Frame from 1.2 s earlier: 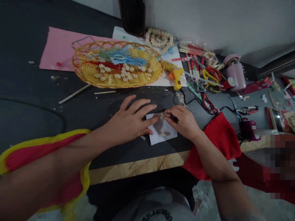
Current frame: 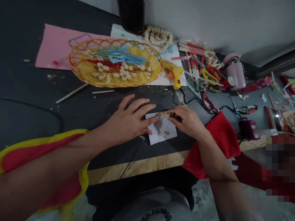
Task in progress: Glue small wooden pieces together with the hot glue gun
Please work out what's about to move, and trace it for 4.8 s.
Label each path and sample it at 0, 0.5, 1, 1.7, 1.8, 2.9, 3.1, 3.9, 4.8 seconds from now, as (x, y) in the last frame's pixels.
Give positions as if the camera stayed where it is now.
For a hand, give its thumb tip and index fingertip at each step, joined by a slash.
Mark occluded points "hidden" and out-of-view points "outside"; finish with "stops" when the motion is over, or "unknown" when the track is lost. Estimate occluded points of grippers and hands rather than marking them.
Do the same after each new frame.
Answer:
right hand: (170, 118)/(170, 119) (170, 117)/(171, 119) (163, 116)/(161, 114) (164, 115)/(161, 116) stops

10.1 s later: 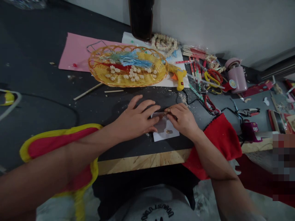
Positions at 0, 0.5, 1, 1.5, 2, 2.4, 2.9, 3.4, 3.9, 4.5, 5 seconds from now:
small wooden flower piece: (167, 111) (168, 111) (166, 113) (167, 111) (167, 112) (168, 110) (182, 109) (182, 103) hidden hidden hidden
short thin wooden stick: (159, 113) (160, 113) (159, 113) (160, 113) (161, 113) (162, 114) (166, 114) stops
left hand: (156, 128)/(157, 119) (155, 128)/(158, 119) (155, 127)/(157, 119) (157, 128)/(155, 122) (157, 126)/(158, 120) (157, 127)/(156, 121) (156, 123)/(161, 119) (156, 124)/(160, 119) (157, 119)/(161, 117) (162, 123)/(160, 117) (157, 120)/(160, 116)
right hand: (168, 114)/(165, 114) (171, 112)/(167, 111) (166, 114)/(162, 116) (167, 114)/(164, 115) (167, 114)/(163, 115) (172, 113)/(164, 113) (186, 113)/(183, 119) (180, 105)/(178, 109) (179, 101)/(178, 106) (174, 105)/(174, 107) (173, 102)/(175, 109)

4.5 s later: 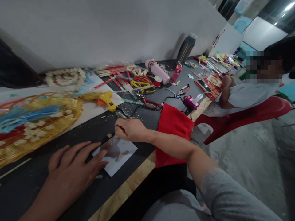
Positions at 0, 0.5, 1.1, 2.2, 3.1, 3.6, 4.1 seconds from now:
small wooden flower piece: hidden hidden (112, 123) (115, 129) (118, 134) (115, 137) (116, 137)
right hand: (114, 129)/(118, 131) (110, 128)/(119, 131) (115, 127)/(110, 129) (116, 130)/(115, 134) (120, 138)/(119, 138) (114, 142)/(115, 141) (114, 142)/(115, 141)

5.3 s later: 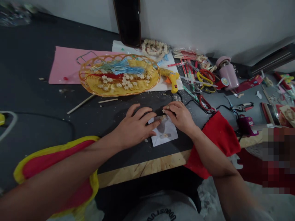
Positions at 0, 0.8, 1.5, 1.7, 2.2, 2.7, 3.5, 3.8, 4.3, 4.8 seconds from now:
small wooden flower piece: (165, 110) (168, 114) (168, 116) stops
right hand: (165, 110)/(163, 112) (168, 116)/(167, 118) (169, 117)/(169, 117) (169, 117)/(169, 118) (169, 116)/(169, 117) (168, 118)/(169, 118) (168, 119)/(167, 117) (170, 120)/(170, 115) (172, 119)/(172, 119) (170, 120)/(170, 119)

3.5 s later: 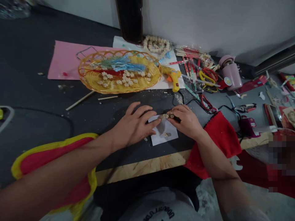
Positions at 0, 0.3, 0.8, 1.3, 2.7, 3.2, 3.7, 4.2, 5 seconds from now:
right hand: (168, 118)/(167, 116) (171, 119)/(171, 114) (172, 118)/(172, 119) (171, 119)/(171, 119) (172, 123)/(174, 122) (172, 124)/(174, 122) (173, 124)/(176, 121) (177, 106)/(175, 106) (150, 74)/(149, 75)

